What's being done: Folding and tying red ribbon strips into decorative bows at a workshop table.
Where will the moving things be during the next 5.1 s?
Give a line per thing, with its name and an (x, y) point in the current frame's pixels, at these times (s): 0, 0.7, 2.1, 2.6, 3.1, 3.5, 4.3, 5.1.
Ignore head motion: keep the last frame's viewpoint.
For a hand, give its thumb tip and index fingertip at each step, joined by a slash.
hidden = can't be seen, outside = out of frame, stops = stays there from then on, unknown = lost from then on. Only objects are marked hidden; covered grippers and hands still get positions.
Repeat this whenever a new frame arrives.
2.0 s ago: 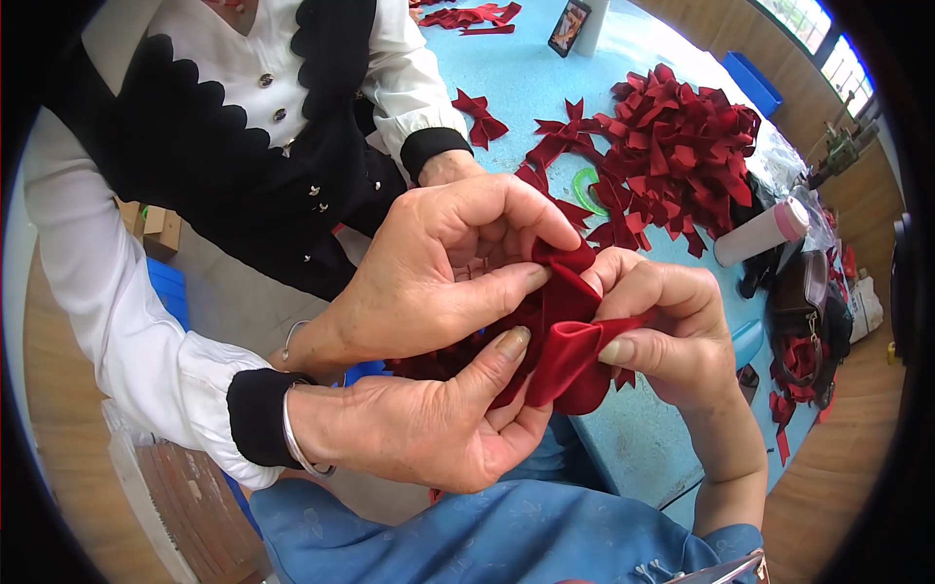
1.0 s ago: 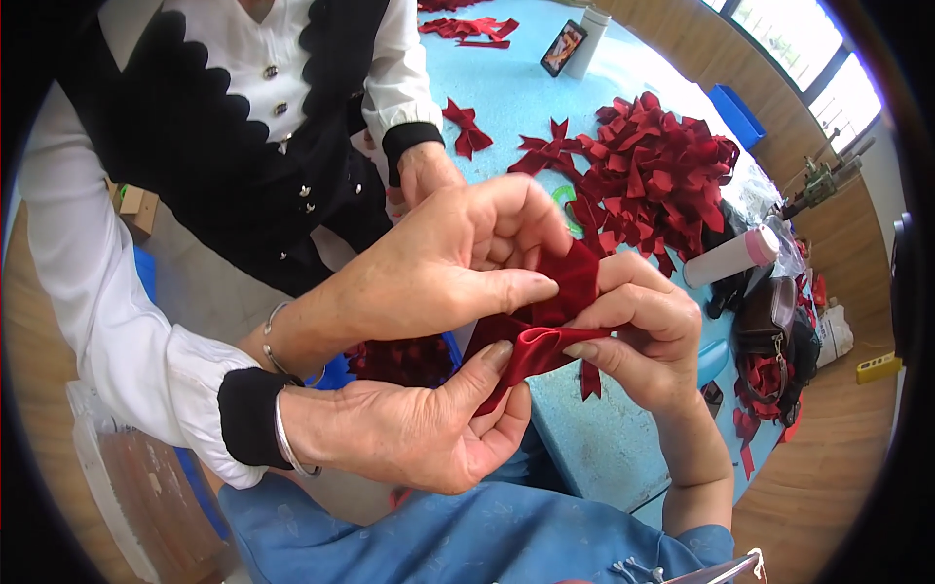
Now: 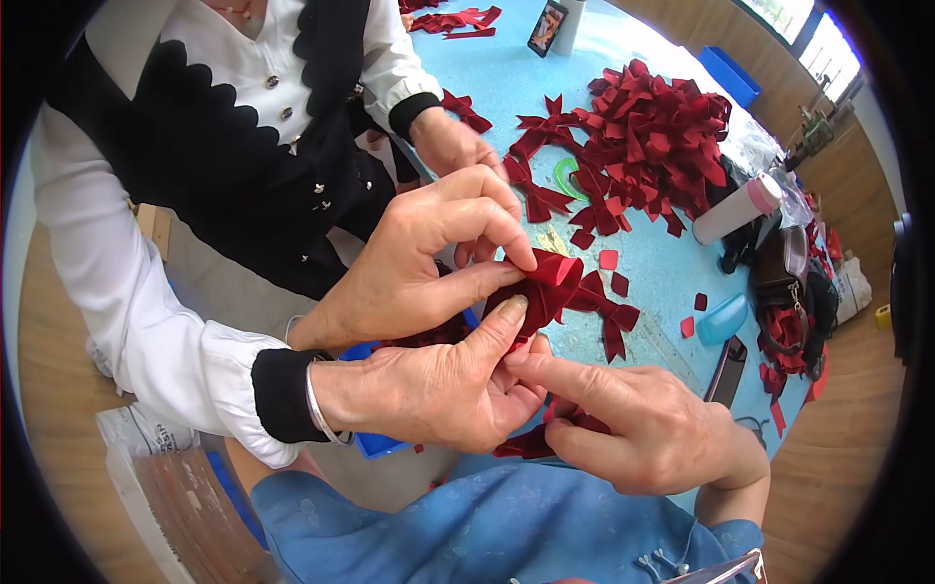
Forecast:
red velvet ribbon strip: (552, 428) (514, 434) (512, 417) (507, 417) (506, 412) (512, 405) (539, 385) (629, 430)
partly tied red ribbon bow: (538, 295) (501, 299) (508, 268) (509, 277) (512, 282) (513, 280) (519, 279) hidden
left hand: (518, 269)/(523, 263) (498, 328)/(507, 291) (486, 322)/(499, 305) (480, 321)/(492, 309) (491, 313)/(498, 304) (498, 301)/(506, 298) (504, 315)/(514, 308) (441, 324)/(439, 325)
right hand: (572, 438)/(577, 427) (542, 437)/(498, 368) (542, 424)/(499, 351) (540, 425)/(499, 353) (538, 422)/(499, 356) (540, 418)/(507, 340) (576, 390)/(579, 374) (647, 426)/(655, 420)

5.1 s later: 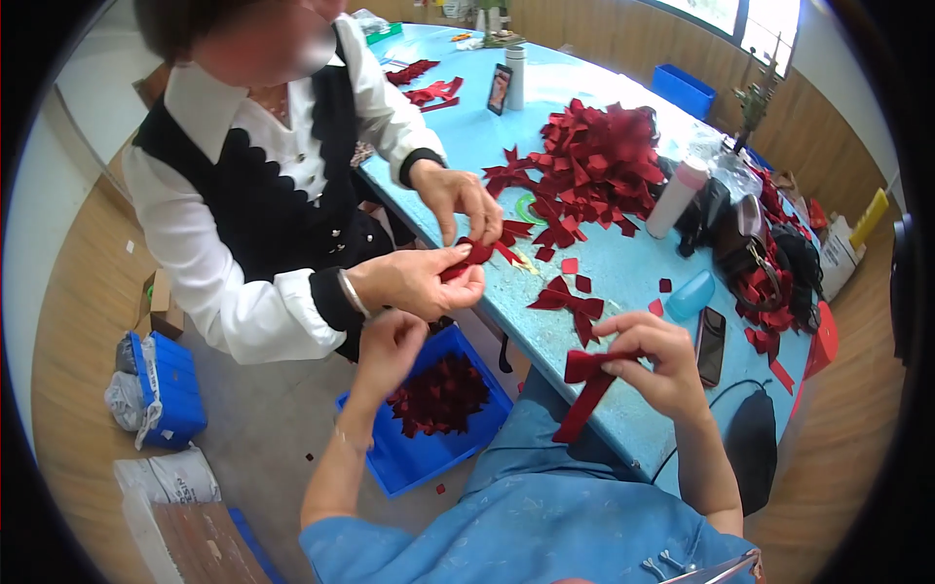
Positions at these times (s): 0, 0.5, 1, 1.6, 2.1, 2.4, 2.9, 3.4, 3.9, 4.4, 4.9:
red velvet ribbon strip: (590, 377) (622, 354) (624, 353) (625, 329) (627, 344) (632, 351) (633, 343) (632, 354) (637, 366) (645, 350) (649, 339)
left hand: (427, 329)/(426, 331) (630, 361)/(627, 337) (632, 346)/(627, 338) (619, 320)/(615, 312) (624, 335)/(621, 325) (630, 354)/(627, 342) (629, 355)/(626, 344) (629, 364)/(629, 354) (629, 347)/(640, 331) (641, 365)/(639, 351) (642, 356)/(638, 339)
right hand: (607, 371)/(611, 362) (636, 363)/(643, 353) (634, 353)/(641, 342) (629, 366)/(632, 329) (631, 368)/(627, 317) (635, 381)/(637, 323) (646, 361)/(654, 330) (637, 372)/(649, 347) (648, 376)/(649, 365) (652, 354)/(653, 347) (652, 350)/(651, 339)

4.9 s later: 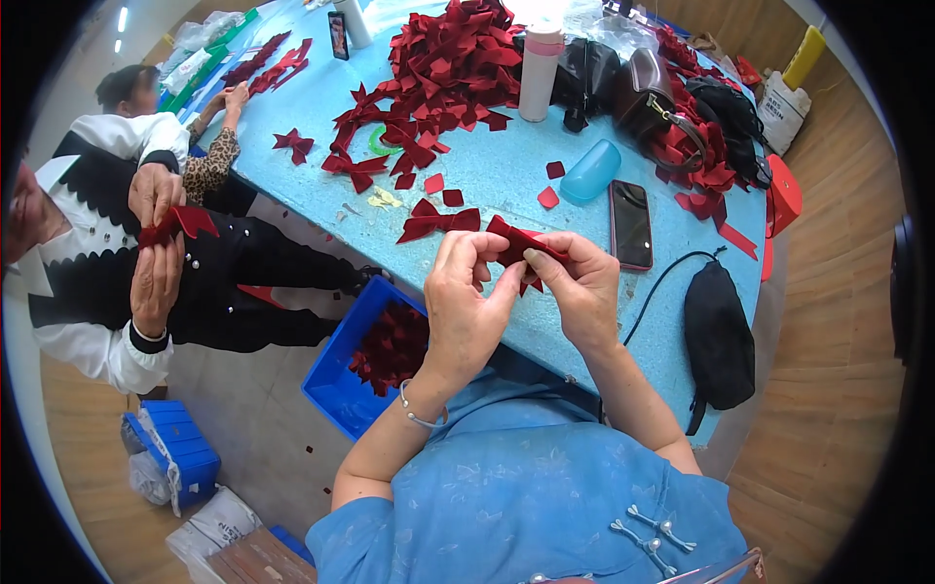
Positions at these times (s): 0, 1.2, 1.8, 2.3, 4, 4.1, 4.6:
red velvet ribbon strip: (522, 245) (508, 245) (509, 250) (506, 251) (485, 256) (486, 258) (495, 260)
left hand: (517, 268)/(502, 249) (507, 260)/(503, 252) (504, 264)/(503, 258) (506, 266)/(501, 262) (493, 276)/(491, 274) (492, 276)/(491, 274) (493, 272)/(493, 266)
right hand: (531, 257)/(527, 244) (520, 263)/(517, 249) (521, 265)/(516, 254) (521, 264)/(516, 256) (506, 263)/(500, 253) stops

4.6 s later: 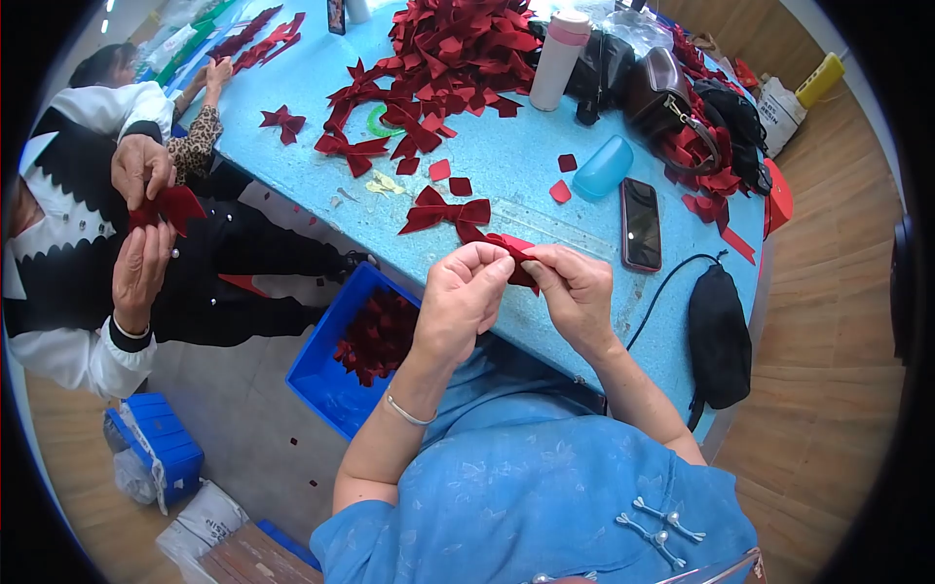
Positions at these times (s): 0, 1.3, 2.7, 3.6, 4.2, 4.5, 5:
red velvet ribbon strip: (516, 257) (499, 250) (505, 244) (540, 264) (536, 242) (528, 235) (538, 212)
left hand: (515, 271)/(514, 263) (513, 275)/(500, 266) (519, 272)/(509, 258) (521, 223)/(537, 225) (523, 206)/(520, 199) (508, 183)/(503, 176) (513, 147)/(507, 149)
right hand: (529, 262)/(523, 253) (520, 251)/(512, 243) (524, 243)/(512, 236) (558, 261)/(549, 249) (560, 248)/(553, 237) (552, 244)/(543, 236) (548, 215)/(542, 214)

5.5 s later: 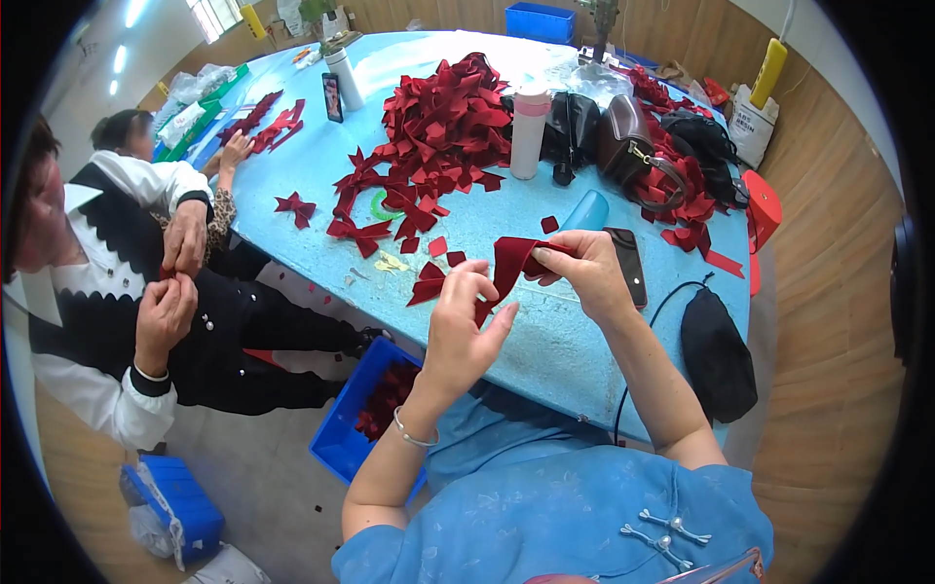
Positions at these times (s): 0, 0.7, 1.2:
red velvet ribbon strip: (519, 258) (522, 276) (494, 274)
left hand: (505, 299)/(494, 296) (524, 290)/(512, 283) (471, 262)/(465, 260)
right hand: (536, 252)/(529, 251) (535, 265)/(529, 265) (511, 264)/(508, 265)

